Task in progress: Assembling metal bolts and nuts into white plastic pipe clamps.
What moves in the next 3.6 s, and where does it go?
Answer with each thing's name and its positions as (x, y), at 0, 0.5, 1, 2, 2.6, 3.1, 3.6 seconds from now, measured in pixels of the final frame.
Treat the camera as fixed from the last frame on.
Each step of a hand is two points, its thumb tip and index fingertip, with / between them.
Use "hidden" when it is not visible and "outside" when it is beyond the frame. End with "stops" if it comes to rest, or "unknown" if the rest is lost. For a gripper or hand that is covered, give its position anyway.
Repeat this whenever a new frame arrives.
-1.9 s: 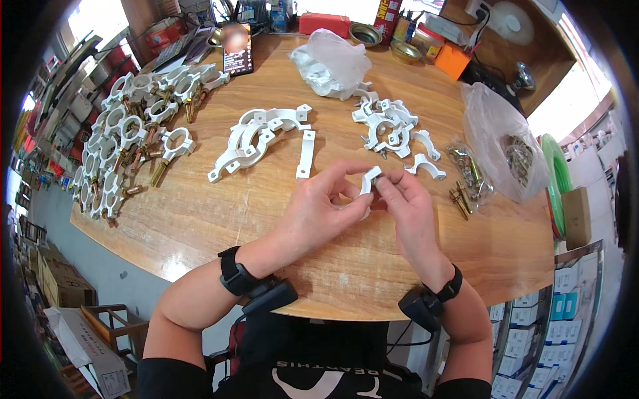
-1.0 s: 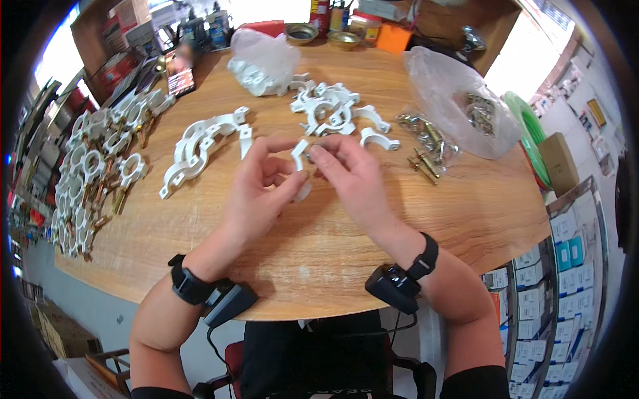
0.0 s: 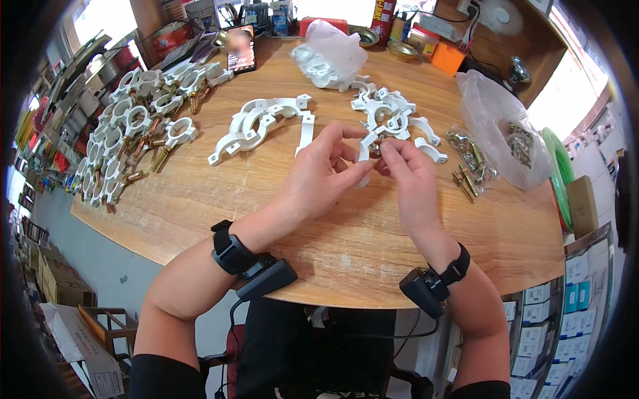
right hand: (384, 147)/(373, 147) (384, 146)/(372, 150) (389, 146)/(386, 142) (381, 150)/(372, 150) stops

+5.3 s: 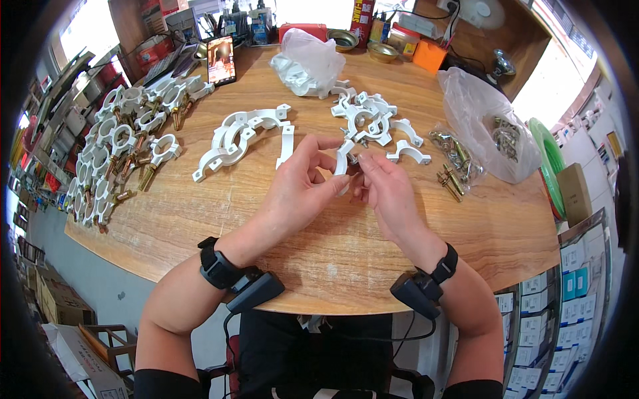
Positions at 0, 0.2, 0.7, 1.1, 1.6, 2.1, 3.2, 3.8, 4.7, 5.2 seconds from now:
white plastic pipe clamp half with bolts: (341, 161) (341, 160) (341, 161) (337, 156) (337, 156) (341, 173) (332, 201) (333, 165) (346, 135) (361, 175)
small metal nut: (354, 160) (354, 160) (354, 161) (353, 165) (358, 181) hidden hidden hidden hidden hidden
left hand: (345, 178)/(338, 147) (345, 178)/(338, 146) (344, 179)/(338, 148) (343, 172)/(335, 140) (338, 165)/(335, 137) (336, 169)/(343, 147) (323, 181)/(359, 181) (313, 137)/(331, 124) (349, 190)/(357, 156) (352, 194)/(373, 160)
right hand: (358, 157)/(350, 158) (361, 154)/(350, 159) (357, 159)/(347, 164) (349, 169)/(351, 167) (357, 187)/(362, 180) (355, 168)/(347, 138) (364, 190)/(354, 180) (348, 192)/(352, 182) (369, 153)/(334, 174) (384, 157)/(355, 226)

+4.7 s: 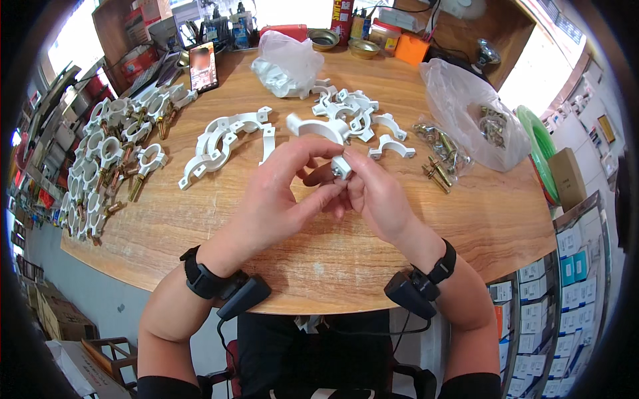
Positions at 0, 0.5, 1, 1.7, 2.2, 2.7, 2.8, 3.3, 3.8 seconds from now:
white plastic pipe clamp half with bolts: (323, 134) (339, 172) (330, 171) (323, 165) stops
left hand: (330, 188)/(335, 153) (329, 192)/(350, 156) (327, 175)/(335, 146) (329, 180)/(325, 142) (329, 181)/(319, 151) (329, 183)/(322, 144) (329, 181)/(321, 142) (326, 182)/(320, 149) (325, 180)/(319, 148)
right hand: (348, 149)/(315, 173) (361, 152)/(336, 224) (373, 141)/(349, 194) (335, 156)/(327, 159) (344, 147)/(333, 157) (338, 152)/(330, 155) stops

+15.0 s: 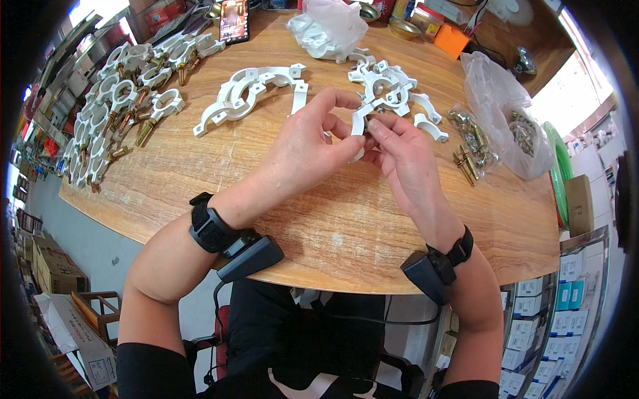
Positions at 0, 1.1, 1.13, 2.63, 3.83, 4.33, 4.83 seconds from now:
white plastic pipe clamp half with bolts: (357, 124) (359, 124) (359, 124) (358, 122) (343, 117) (344, 119) (337, 144)
small metal nut: hidden hidden hidden (370, 120) (351, 158) (360, 157) (360, 157)
left hand: (360, 140)/(354, 110) (359, 140)/(354, 109) (359, 140)/(354, 109) (359, 140)/(354, 109) (343, 116)/(342, 102) (340, 117)/(354, 113) (348, 117)/(363, 118)
right hand: (375, 120)/(365, 118) (377, 120)/(367, 114) (377, 120)/(367, 113) (377, 121)/(369, 116) (355, 158)/(356, 155) (364, 132)/(362, 113) (363, 136)/(358, 114)

